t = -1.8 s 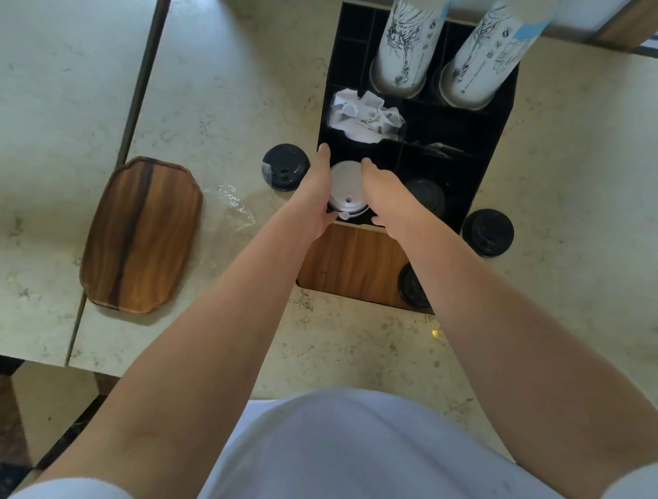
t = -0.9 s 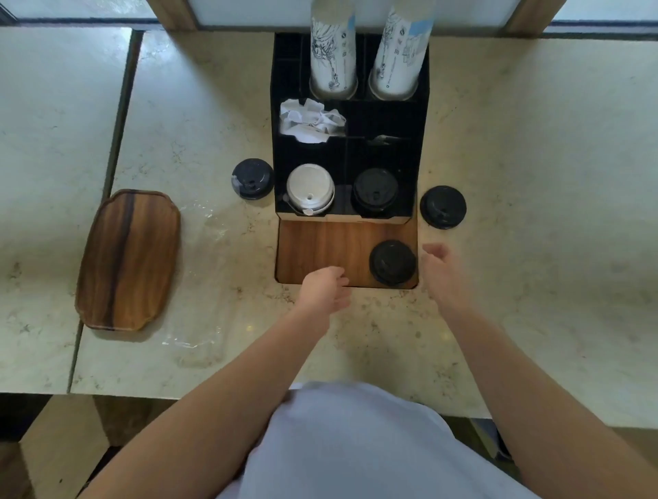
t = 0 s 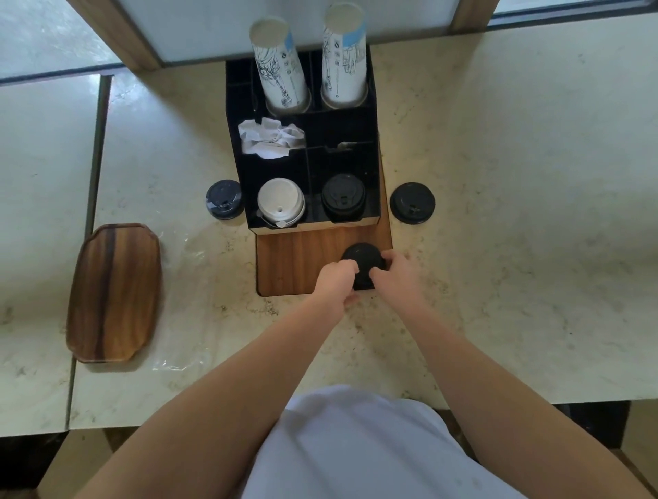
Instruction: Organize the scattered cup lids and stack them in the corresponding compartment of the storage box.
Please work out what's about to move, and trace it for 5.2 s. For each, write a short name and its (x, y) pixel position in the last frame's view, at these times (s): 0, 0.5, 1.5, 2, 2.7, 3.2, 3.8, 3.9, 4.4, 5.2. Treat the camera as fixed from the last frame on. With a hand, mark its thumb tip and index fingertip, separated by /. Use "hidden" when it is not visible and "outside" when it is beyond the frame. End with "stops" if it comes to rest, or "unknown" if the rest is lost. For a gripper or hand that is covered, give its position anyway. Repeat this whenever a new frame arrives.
black cup lid: (363, 264) (353, 266) (329, 264) (313, 260) (308, 262) hidden hidden hidden hidden hidden
black cup lid: (412, 203) (412, 203) (408, 188) (325, 256) (307, 249) (311, 254) (307, 250) (304, 248) (309, 248) (332, 252)
black cup lid: (225, 199) (225, 199) (225, 199) (225, 199) (225, 199) (225, 199) (225, 199) (225, 199) (231, 188) (314, 245)
left hand: (355, 272)/(347, 272) (347, 266)/(340, 266) (327, 260)/(328, 258) (292, 249)/(319, 249) (281, 253)/(305, 248) (295, 245)/(304, 246) (204, 197)/(197, 189) (206, 195)/(196, 183) (241, 201)/(222, 174) (331, 268)/(310, 215)
right hand: (372, 273)/(382, 253) (362, 258)/(366, 240) (392, 199)/(421, 182) (307, 278)/(335, 237) (282, 275)/(307, 226) (321, 249)/(320, 231) (311, 248)/(311, 244) (309, 246)/(308, 245) (312, 244)/(313, 246) (328, 248)/(314, 249)

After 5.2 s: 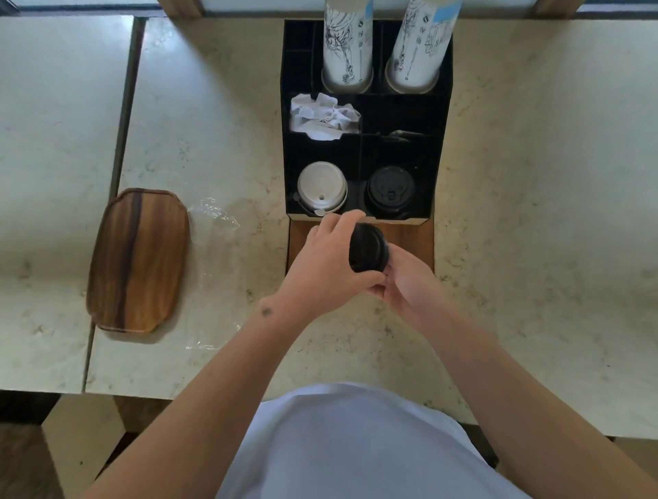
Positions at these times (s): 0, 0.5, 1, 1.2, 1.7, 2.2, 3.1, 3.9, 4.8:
black cup lid: (365, 247) (368, 253) (368, 254) (369, 253) (383, 239) (394, 217) (383, 183) (379, 185) (393, 186)
left hand: (382, 275)/(365, 213) (382, 277)/(365, 222) (379, 274)/(369, 223) (386, 275)/(373, 223) (360, 245)/(356, 236) (372, 226)/(369, 217) (350, 177)/(366, 194) (364, 167)/(377, 192) (238, 299)/(230, 303)
right hand: (374, 249)/(358, 248) (387, 245)/(367, 246) (386, 240)/(366, 243) (370, 243)/(362, 242) (397, 233)/(394, 226) (386, 232)/(407, 195) (384, 211)/(392, 162) (383, 211)/(389, 164) (365, 234)/(373, 200)

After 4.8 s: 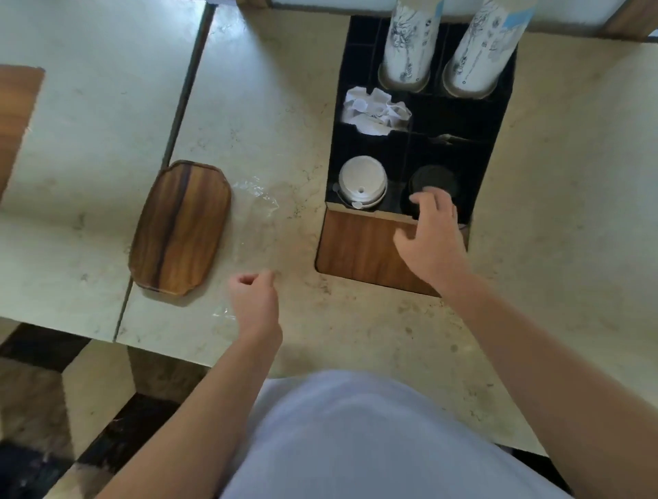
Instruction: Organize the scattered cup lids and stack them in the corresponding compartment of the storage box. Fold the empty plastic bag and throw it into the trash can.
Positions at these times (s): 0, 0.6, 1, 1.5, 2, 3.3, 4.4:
clear plastic bag: (245, 242) (247, 241) (312, 282) (353, 255) (385, 276) (403, 247) (377, 290)
left hand: (269, 276)/(261, 279) (235, 294)/(231, 300) (285, 302)/(303, 301) (333, 169)/(336, 168) (374, 198)/(373, 197) (379, 252)/(381, 252) (359, 299)/(352, 296)
right hand: (399, 231)/(412, 199) (328, 303)/(323, 288) (328, 306)/(336, 211) (378, 296)/(384, 246) (420, 240)/(408, 251) (465, 219)/(453, 217) (395, 315)/(398, 322)

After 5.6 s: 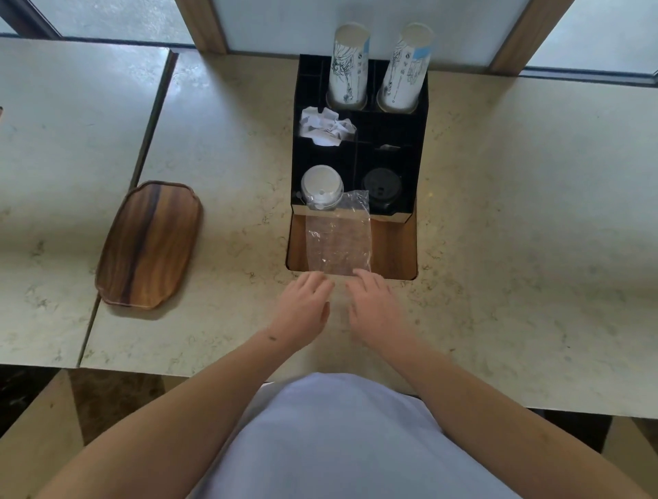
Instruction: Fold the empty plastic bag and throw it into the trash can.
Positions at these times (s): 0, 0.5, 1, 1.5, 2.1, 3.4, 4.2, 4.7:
clear plastic bag: (339, 270) (345, 271) (343, 267) (343, 263) (347, 269) (344, 277) (346, 266) (345, 254)
left hand: (322, 305)/(327, 287) (336, 320)/(331, 265) (321, 241)/(299, 235) (324, 225)/(318, 233) (328, 258)/(327, 262) (322, 224)/(311, 227) (341, 224)/(335, 212) (319, 283)/(311, 285)
right hand: (355, 305)/(350, 282) (348, 314)/(367, 264) (366, 258)/(377, 250) (361, 255)/(362, 261) (375, 261)/(372, 264) (368, 281)/(370, 275) (358, 224)/(364, 220) (404, 217)/(400, 217)

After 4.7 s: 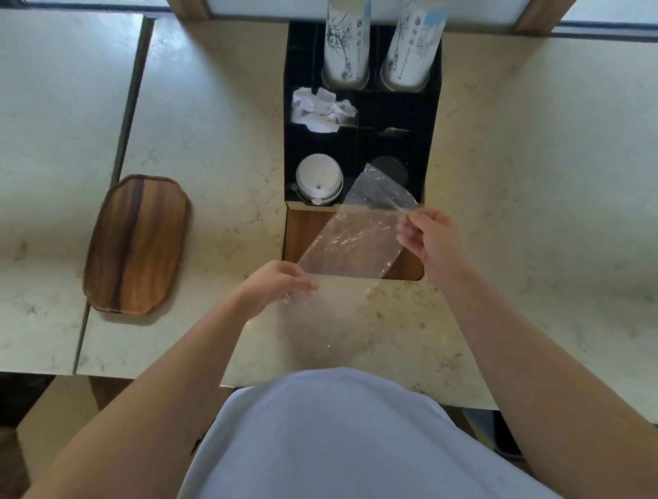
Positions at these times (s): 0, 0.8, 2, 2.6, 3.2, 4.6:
clear plastic bag: (344, 257) (322, 301) (319, 297) (331, 295) (328, 294) (323, 291)
left hand: (317, 289)/(307, 291) (312, 308)/(316, 277) (336, 264)/(354, 227) (353, 246)/(354, 252) (346, 246)/(353, 241) (334, 251)/(342, 238)
right hand: (409, 216)/(406, 215) (345, 303)/(340, 267) (374, 275)/(370, 277) (374, 277)/(384, 278) (388, 278)/(384, 273) (362, 292)/(372, 279)

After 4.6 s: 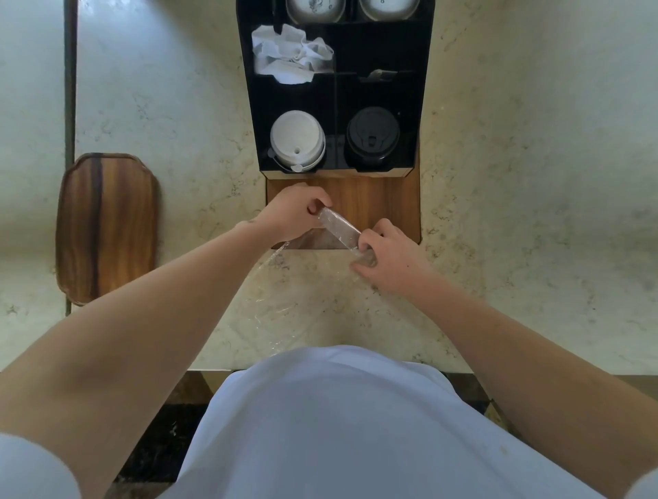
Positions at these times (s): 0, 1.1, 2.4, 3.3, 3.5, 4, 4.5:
clear plastic bag: (314, 268) (317, 267) (312, 271) (307, 276) (309, 276) (305, 279) (300, 281)
left hand: (322, 223)/(329, 208) (325, 206)/(326, 205) (318, 223)/(322, 225) (314, 245)/(311, 229) (311, 251)/(317, 233) (306, 234)/(302, 240) (293, 226)/(309, 216)
right hand: (355, 266)/(365, 250) (352, 239)/(363, 234) (360, 259)/(359, 257) (345, 268)/(351, 260) (342, 269)/(351, 253) (352, 277)/(348, 271) (346, 287)/(332, 265)

